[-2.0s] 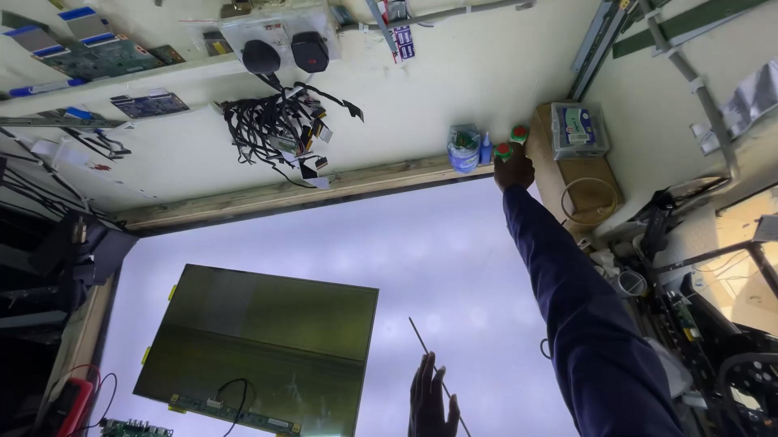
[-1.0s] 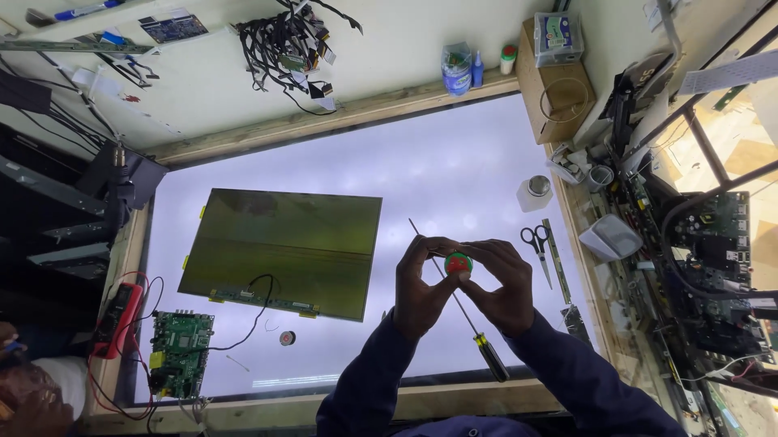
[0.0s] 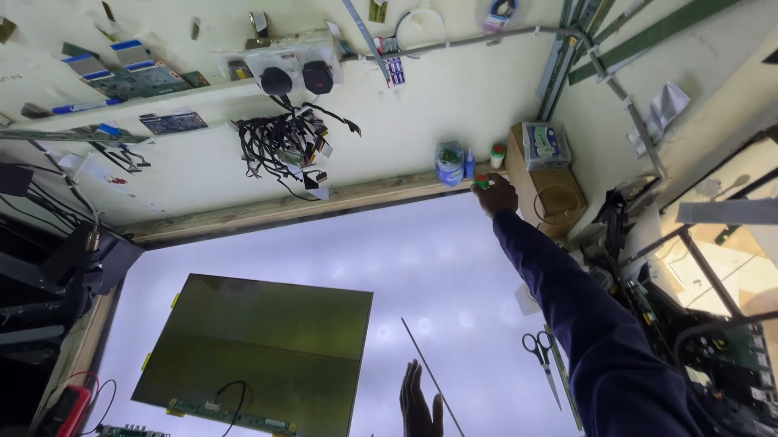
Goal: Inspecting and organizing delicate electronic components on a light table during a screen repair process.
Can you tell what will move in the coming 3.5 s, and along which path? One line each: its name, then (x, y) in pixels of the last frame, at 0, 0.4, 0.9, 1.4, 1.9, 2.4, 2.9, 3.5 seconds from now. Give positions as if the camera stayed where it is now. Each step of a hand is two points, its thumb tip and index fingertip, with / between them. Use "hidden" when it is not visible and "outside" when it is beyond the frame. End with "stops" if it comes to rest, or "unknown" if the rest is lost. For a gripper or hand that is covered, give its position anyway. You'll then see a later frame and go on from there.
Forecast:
small bottle with green and red cap: (481, 185) (486, 163) (477, 158) stops
small clear plastic tub: (620, 349) (620, 349) (620, 349) (613, 352) (605, 360) (548, 419) (450, 402) (427, 201)
left hand: (436, 393)/(419, 366) (435, 393)/(418, 369) (433, 387)/(417, 361) (435, 395)/(422, 370) (433, 395)/(421, 370) (467, 424)/(444, 385) (449, 419)/(442, 391) (414, 392)/(417, 385)
right hand: (472, 185)/(483, 176) (478, 166)/(490, 161) (441, 248)/(450, 220) (598, 371)/(643, 350) (601, 380)/(633, 362) outside/(582, 412) outside/(465, 392) (419, 209)/(435, 202)

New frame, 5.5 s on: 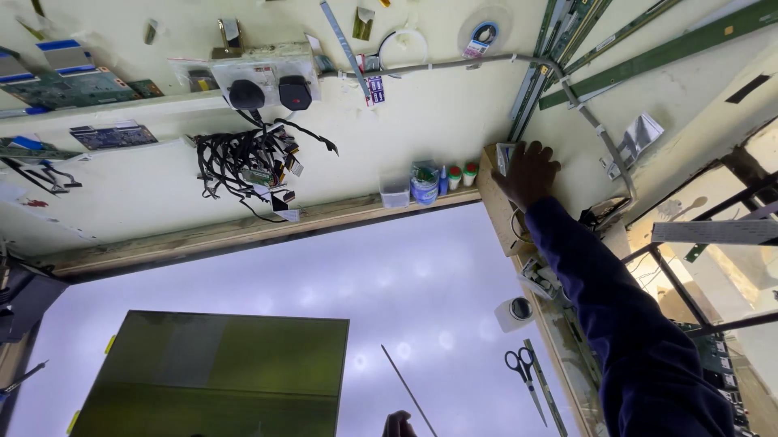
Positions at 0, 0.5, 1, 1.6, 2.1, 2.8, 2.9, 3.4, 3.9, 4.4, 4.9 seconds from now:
clear plastic parts box: (513, 159) (473, 204) outside outside outside outside outside outside outside outside outside
clear box lid with blue and green label: (513, 155) (474, 200) outside outside outside outside outside outside outside outside outside
right hand: (492, 171)/(524, 146) (474, 230)/(488, 191) outside outside outside outside outside outside outside outside outside

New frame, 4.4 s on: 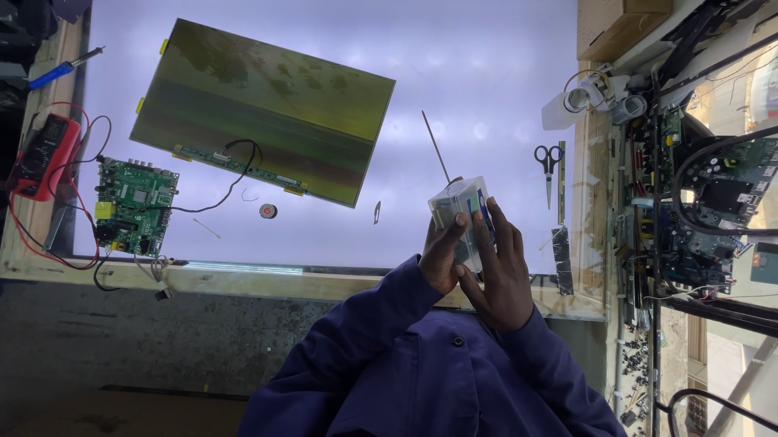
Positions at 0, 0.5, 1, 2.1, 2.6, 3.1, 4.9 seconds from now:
clear box lid with blue and green label: (473, 221) (478, 220) (493, 223) (483, 223) (456, 237) (458, 228) hidden
left hand: (461, 210)/(468, 183) (481, 226)/(471, 180) (471, 223)/(478, 178) (481, 231)/(473, 176) (446, 241)/(462, 168) (445, 222)/(457, 187) (414, 178)/(422, 174)
right hand: (454, 263)/(475, 210) (448, 268)/(476, 213) (468, 254)/(488, 198) (450, 255)/(476, 196) (510, 242)/(491, 221) (504, 241)/(497, 232) outside

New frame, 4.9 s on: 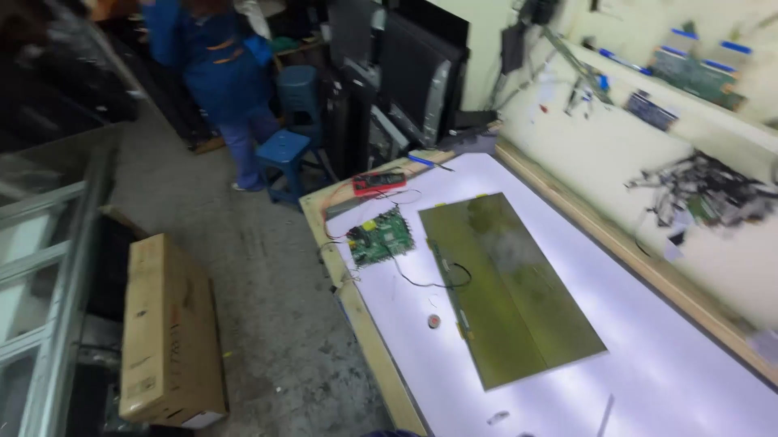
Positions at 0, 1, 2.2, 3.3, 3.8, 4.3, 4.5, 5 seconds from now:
dispenser bottle with metal cap: hidden outside (763, 330) stops
left hand: (549, 432)/outside outside outside outside stops
right hand: (723, 322)/(708, 309) outside (746, 325)/(765, 343) outside outside outside outside outside

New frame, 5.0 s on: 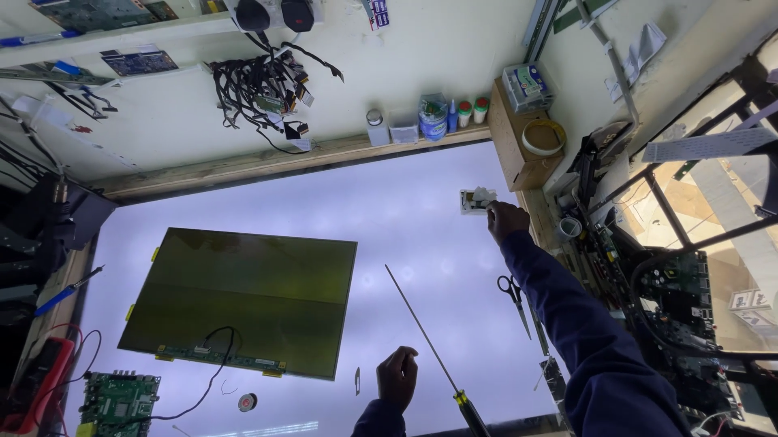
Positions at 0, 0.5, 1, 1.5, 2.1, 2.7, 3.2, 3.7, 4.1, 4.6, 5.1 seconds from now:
small white packet of parts: (478, 200) (472, 134) (477, 126) stops
black-handled scissors: (512, 297) (512, 297) (512, 297) (515, 296) (508, 304) (557, 289) hidden hidden hidden hidden hidden
long green circuit strip: (540, 331) (540, 331) (540, 331) (540, 331) (540, 331) (540, 331) (540, 331) (531, 308) (538, 315) (477, 418) (449, 406)
left hand: (408, 358)/(416, 359) (406, 354)/(415, 358) (405, 351)/(414, 351) (413, 353)/(420, 355) (415, 356)/(421, 357) (412, 356)/(419, 359) (412, 355)/(419, 357) (412, 355)/(419, 357) (413, 355)/(421, 357) (467, 396)/(476, 372) (435, 379)/(442, 372)
right hand: (490, 211)/(488, 211) (483, 146)/(480, 147) (481, 147)/(478, 142) (525, 315)/(541, 312) (512, 337)/(518, 338) (571, 326)/(569, 319) (606, 307)/(605, 299) (533, 326)/(540, 327) (536, 327)/(535, 331) (482, 425)/(479, 425) outside

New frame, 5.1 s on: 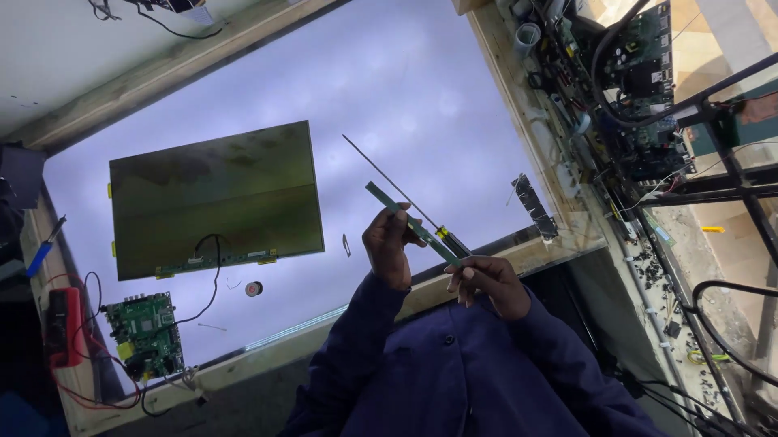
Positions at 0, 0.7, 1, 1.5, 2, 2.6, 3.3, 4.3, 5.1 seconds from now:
long green circuit strip: (413, 225) (421, 230) (412, 245) (422, 248) (407, 250) (404, 247) (398, 242) (404, 248) (405, 247)
black foil strip: (534, 208) (534, 208) (535, 201) (531, 175) (546, 89) outside outside hidden hidden
left hand: (402, 212)/(409, 206) (413, 220)/(416, 214) (409, 235)/(413, 233) (420, 235)/(425, 235) (404, 238)/(410, 238) (402, 239)/(409, 239) (397, 236)/(403, 236) (399, 238)/(404, 236) (403, 240)/(408, 238)
right hand: (462, 270)/(448, 275) (481, 242)/(468, 264) (535, 220)/(553, 210) (536, 196)/(546, 198) (546, 116)/(555, 104) outside outside (437, 234)/(447, 227) (584, 197)/(590, 199)

